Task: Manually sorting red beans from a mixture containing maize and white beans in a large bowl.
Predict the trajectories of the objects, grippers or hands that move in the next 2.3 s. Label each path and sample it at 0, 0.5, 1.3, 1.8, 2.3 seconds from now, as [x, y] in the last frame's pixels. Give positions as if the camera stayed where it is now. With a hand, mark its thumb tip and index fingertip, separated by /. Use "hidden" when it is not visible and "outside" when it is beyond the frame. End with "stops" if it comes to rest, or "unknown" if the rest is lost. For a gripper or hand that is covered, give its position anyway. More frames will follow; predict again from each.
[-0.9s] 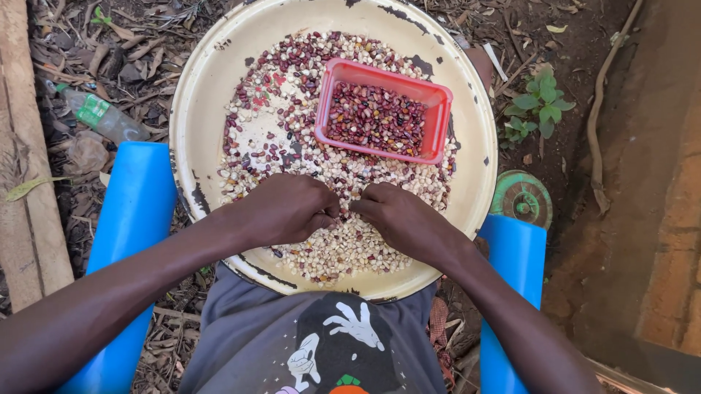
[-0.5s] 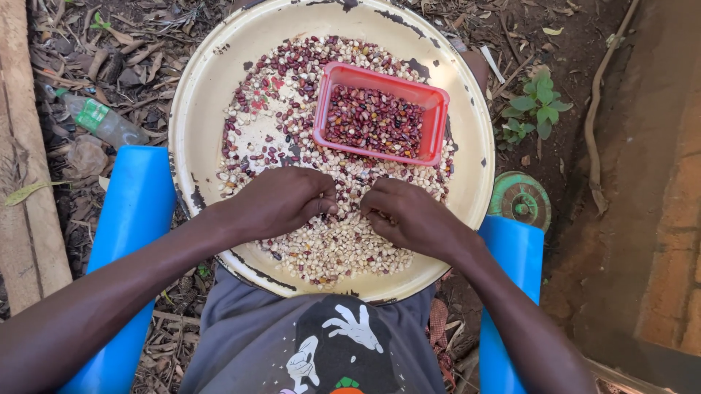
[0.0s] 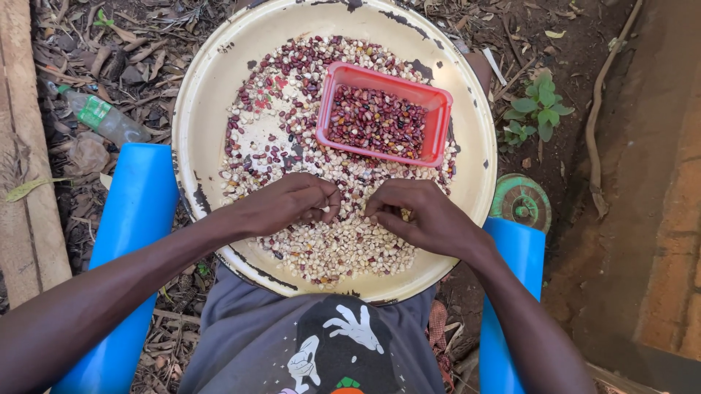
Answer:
left hand: [319, 202]/[333, 222] [338, 204]/[349, 229] [329, 216]/[326, 214] [322, 191]/[322, 213] [324, 197]/[352, 188]
right hand: [380, 218]/[372, 218] [379, 219]/[375, 216] [370, 209]/[365, 212] [358, 217]/[348, 218] [375, 219]/[370, 223]

